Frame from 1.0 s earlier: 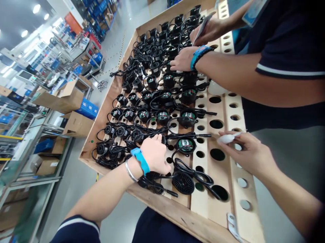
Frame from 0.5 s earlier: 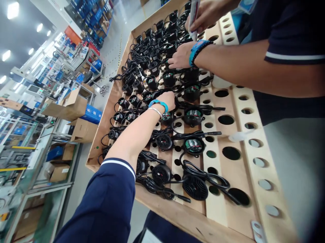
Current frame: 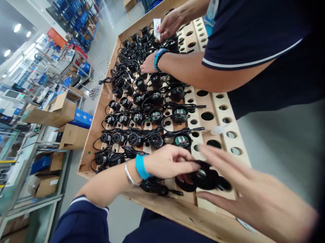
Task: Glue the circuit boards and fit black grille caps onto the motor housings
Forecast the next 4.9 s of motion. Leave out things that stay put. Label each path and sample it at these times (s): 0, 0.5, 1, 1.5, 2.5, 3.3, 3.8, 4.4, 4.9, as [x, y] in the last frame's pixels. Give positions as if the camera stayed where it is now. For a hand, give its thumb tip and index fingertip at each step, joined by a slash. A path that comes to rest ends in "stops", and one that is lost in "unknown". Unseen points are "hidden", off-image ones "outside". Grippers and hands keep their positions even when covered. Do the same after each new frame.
round black grille cap: [204, 175] [231, 167] [225, 164] [227, 164] [186, 143] [184, 144] [183, 144] [180, 146] [170, 144]
left hand: [202, 166]/[195, 167] [177, 154]/[174, 148] [175, 144]/[172, 144] [174, 143]/[173, 144] [172, 144]/[175, 147] [172, 144]/[176, 147] [174, 144]/[176, 148] [174, 148]/[173, 155] [158, 152]/[163, 150]
right hand: [206, 193]/[201, 156] [226, 174]/[219, 152] [226, 169]/[209, 156] [224, 170]/[217, 156] [190, 147]/[177, 136] [185, 146]/[175, 140] [183, 148]/[175, 141] [186, 153]/[173, 138] [163, 123]/[169, 133]

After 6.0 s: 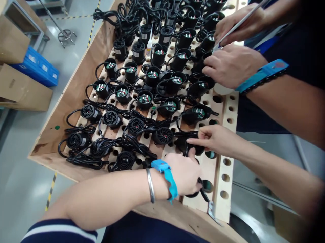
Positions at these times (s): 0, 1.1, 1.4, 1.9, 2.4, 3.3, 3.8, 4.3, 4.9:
round black grille cap: [192, 144] [197, 141] [198, 141] [194, 141] [194, 142] [201, 147] hidden hidden hidden
left hand: [204, 182]/[192, 151] [203, 192]/[199, 145] [199, 192]/[195, 146] [195, 184]/[202, 140] [188, 178]/[194, 136] [201, 201]/[207, 144] [203, 198]/[202, 143] [197, 198]/[196, 145] [205, 194]/[195, 146]
right hand: [183, 140]/[205, 142] [195, 137]/[204, 159] [196, 144]/[205, 155] [189, 146]/[207, 155] [189, 146]/[207, 155] [201, 151]/[200, 149] [198, 154]/[196, 144] [197, 158]/[193, 145] [194, 160]/[205, 147]

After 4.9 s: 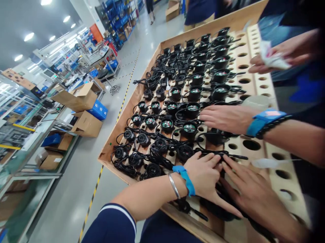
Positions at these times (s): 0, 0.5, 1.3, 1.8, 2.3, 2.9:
white glue squeeze bottle: [265, 163] [265, 163] [262, 162] [254, 186] [248, 183] [245, 184]
left hand: [243, 217]/[222, 165] [242, 216]/[226, 165] [242, 213]/[226, 165] [241, 212]/[226, 166] [246, 218]/[224, 165] [256, 226]/[227, 178]
right hand: [223, 179]/[223, 161] [274, 206]/[275, 200] [251, 161]/[258, 160] [238, 183]/[231, 170] [232, 179]/[227, 166] [230, 180]/[228, 167]

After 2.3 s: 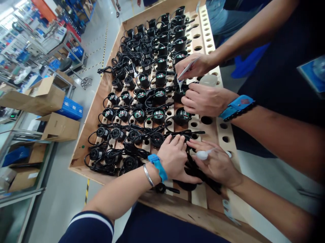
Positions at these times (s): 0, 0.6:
left hand: [203, 183]/[186, 143] [209, 188]/[189, 154]

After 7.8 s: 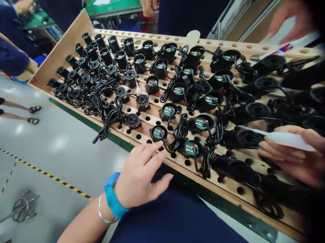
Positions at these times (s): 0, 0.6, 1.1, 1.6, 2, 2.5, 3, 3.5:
white glue squeeze bottle: [254, 146] [257, 127] [231, 123] [223, 122] [221, 124] [222, 123] [223, 122] [227, 121]
left hand: [169, 174]/[170, 154] [220, 196]/[201, 163] [215, 186]/[202, 162] [213, 184]/[202, 162] [212, 184]/[202, 163] [212, 185]/[202, 162] [211, 184]/[202, 163] [207, 179]/[204, 164]

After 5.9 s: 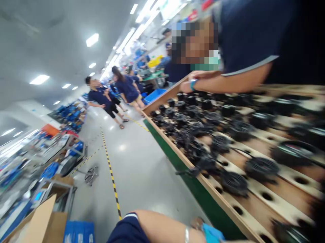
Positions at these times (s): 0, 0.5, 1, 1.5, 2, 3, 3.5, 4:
white glue squeeze bottle: hidden hidden [278, 188] [258, 179] [253, 177] stops

